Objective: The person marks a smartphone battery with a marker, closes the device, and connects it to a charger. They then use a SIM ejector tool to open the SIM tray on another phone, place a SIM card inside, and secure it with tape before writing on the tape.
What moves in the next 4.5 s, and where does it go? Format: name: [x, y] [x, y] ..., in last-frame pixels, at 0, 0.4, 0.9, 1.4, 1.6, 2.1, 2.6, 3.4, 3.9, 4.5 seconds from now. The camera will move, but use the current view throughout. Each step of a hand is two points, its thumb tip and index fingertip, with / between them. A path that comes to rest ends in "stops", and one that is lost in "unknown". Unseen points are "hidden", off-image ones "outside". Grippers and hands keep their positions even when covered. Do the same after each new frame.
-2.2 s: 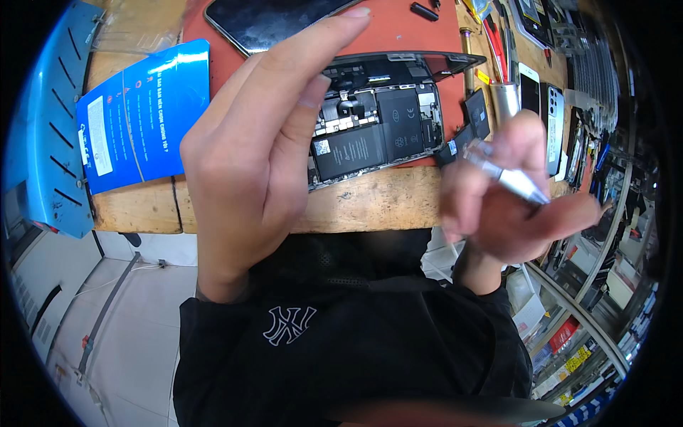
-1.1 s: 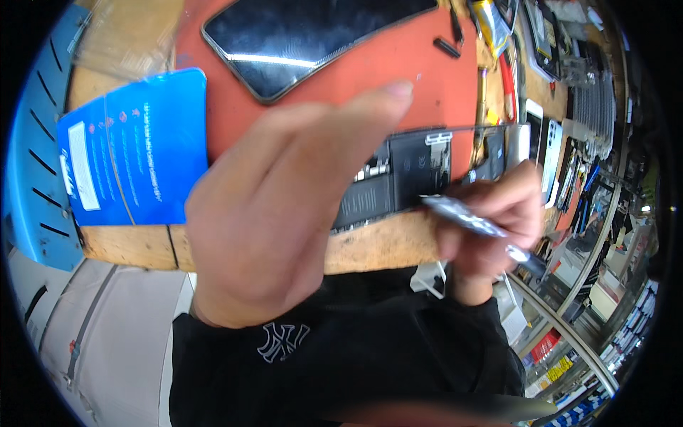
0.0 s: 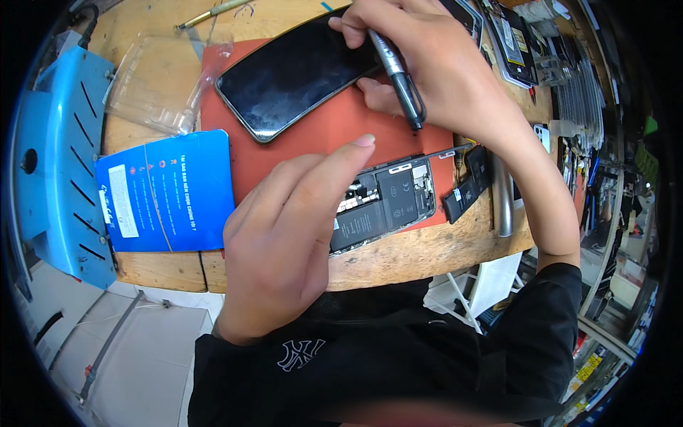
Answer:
silver and black marker: [393, 69] [383, 60] [382, 62] [382, 68] [382, 68] [423, 44] [369, 47] [361, 38] [372, 53] outside
smartphone with portrait wallpaper: [304, 75] [307, 71] [306, 67] [307, 64] [308, 64] [317, 57] [308, 65] [298, 65] [311, 69] outside
left hand: [322, 188]/[346, 152] [327, 183]/[355, 139] [327, 182]/[357, 136] [328, 183]/[354, 136] [328, 183]/[354, 136] [331, 190]/[357, 140] [329, 185]/[354, 137] [327, 187]/[350, 143] [333, 184]/[362, 142] [331, 181]/[362, 138]
right hand: [374, 80]/[362, 33] [373, 80]/[357, 31] [371, 80]/[358, 32] [370, 81]/[356, 36] [370, 81]/[354, 35] [395, 64]/[392, 9] [371, 67]/[348, 20] [363, 76]/[341, 13] [387, 86]/[363, 18] outside

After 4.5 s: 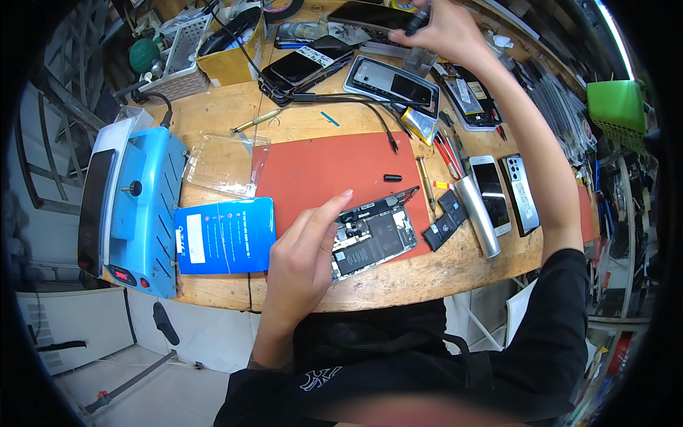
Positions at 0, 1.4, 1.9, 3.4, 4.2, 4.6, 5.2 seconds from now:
black smartphone with opening screen: [366, 237] [344, 234] [347, 232] [345, 231] [347, 232] [350, 233] [353, 233]
silver and black marker: [419, 18] [403, 270] [400, 270] [404, 271] [406, 269] stops
left hand: [335, 224]/[347, 194] [338, 215]/[343, 187] [320, 222]/[322, 190] [329, 214]/[335, 185] [327, 217]/[330, 190] [318, 221]/[323, 192] [325, 227]/[329, 195]
right hand: [402, 37]/[425, 6] [366, 268]/[377, 256] [362, 265]/[376, 256] [364, 264]/[377, 257] [366, 262]/[380, 256] [370, 265]/[380, 254] [371, 265]/[383, 254]

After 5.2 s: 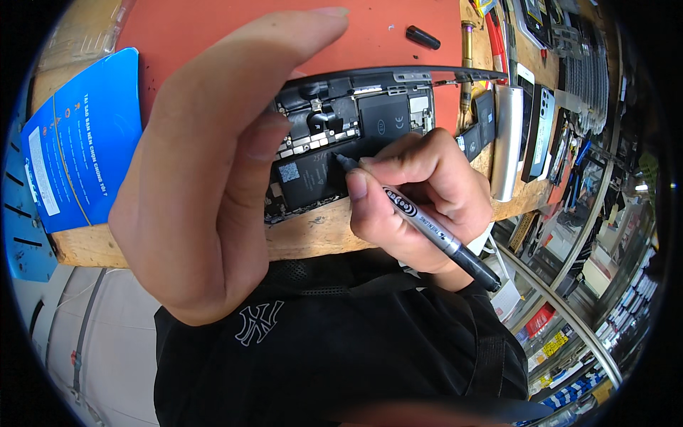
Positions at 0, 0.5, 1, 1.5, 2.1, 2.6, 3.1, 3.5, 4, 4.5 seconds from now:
black smartphone with opening screen: [339, 146] [340, 147] [339, 147] [340, 145] [354, 161] [355, 161] [358, 160] [356, 156] [360, 158] [361, 159]
silver and black marker: [419, 220] [420, 220] [423, 220] [432, 215] [469, 219] [450, 218] stops
left hand: [259, 123]/[283, 31] [249, 112]/[268, 8] [226, 119]/[245, 26] [227, 116]/[246, 23] [263, 86]/outside [259, 91]/[283, 7] [254, 92]/[279, 7] [240, 95]/[264, 12] [247, 99]/[276, 14] [256, 100]/[281, 13]
right hand: [345, 186]/[373, 173] [347, 186]/[375, 173] [344, 175]/[377, 174] [359, 173]/[389, 171] [418, 184]/[437, 177] [391, 177]/[415, 179] [390, 178]/[412, 176] [392, 178]/[415, 179] stops

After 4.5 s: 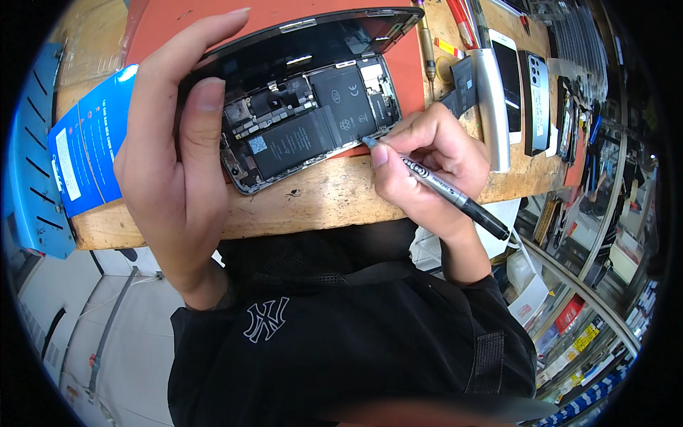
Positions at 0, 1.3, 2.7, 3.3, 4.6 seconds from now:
black smartphone with opening screen: [307, 120] [310, 108] [332, 140] [350, 158] [378, 141]
silver and black marker: [438, 185] [442, 187] [509, 216] [538, 230] [648, 225]
small black marker cap: [315, 7] [315, 7] [315, 7] [315, 7] [526, 3]
left hand: [213, 82]/[226, 22] [214, 83]/[227, 24] [201, 61]/[211, 17] [263, 150]/[270, 98] outside
right hand: [370, 149]/[393, 147] [376, 148]/[398, 150] [430, 120]/[449, 103] [510, 165]/[516, 119] [509, 80]/[512, 63]

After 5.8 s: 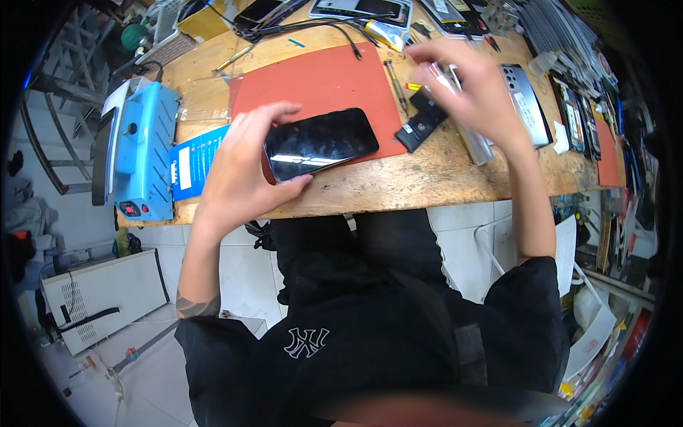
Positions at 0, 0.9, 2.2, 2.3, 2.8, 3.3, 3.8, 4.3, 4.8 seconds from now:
black smartphone with opening screen: [318, 144] [331, 120] [312, 110] [312, 106] [308, 106] [297, 128] [286, 157] [289, 162] [300, 152]
silver and black marker: [454, 78] [482, 65] stops
left hand: [301, 175]/[296, 110] [329, 163]/[297, 66] [312, 113]/[289, 52] [314, 109]/[291, 52] [308, 112]/[285, 65] [275, 135]/[269, 96] [243, 173]/[258, 141] [242, 211]/[250, 150] [242, 189]/[258, 146]
right hand: [425, 83]/[414, 53] [361, 162]/[353, 93] [354, 135]/[333, 78] [354, 135]/[334, 76] [346, 142]/[330, 82] [340, 159]/[315, 105] [330, 165]/[296, 146] [344, 172]/[346, 167] [339, 171]/[368, 107]

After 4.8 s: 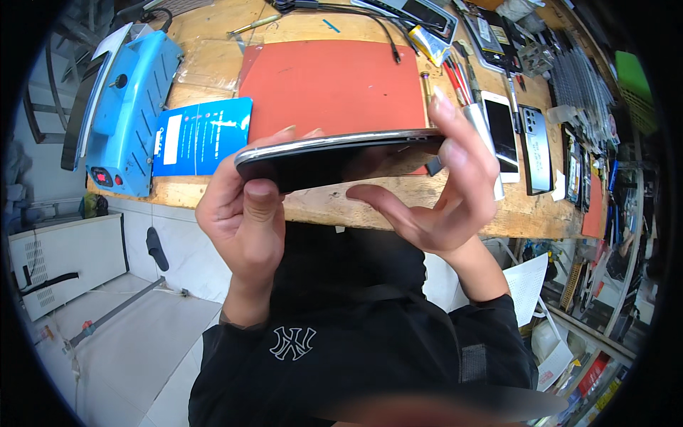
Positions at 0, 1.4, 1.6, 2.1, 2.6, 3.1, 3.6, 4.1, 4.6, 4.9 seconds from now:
black smartphone with opening screen: [341, 159] [335, 191] [338, 185] [338, 147] [342, 95] [375, 140] [402, 132] [417, 130] [420, 136] [419, 138]
left hand: [257, 191]/[277, 135] [310, 174]/[314, 155] [311, 153]/[316, 145] [283, 74]/[309, 83] [312, 105]/[326, 111] [352, 140]/[351, 154] [380, 165]/[379, 142] [399, 185]/[398, 153] [419, 213]/[412, 148] [421, 219]/[418, 153]
right hand: [369, 186]/[440, 132] [372, 200]/[373, 176] [362, 189]/[368, 174] [416, 152]/[391, 161] [391, 160]/[365, 159] [403, 127]/[404, 138] [436, 104]/[428, 131] [471, 103]/[405, 76] [474, 106]/[400, 80] [474, 109]/[399, 85]

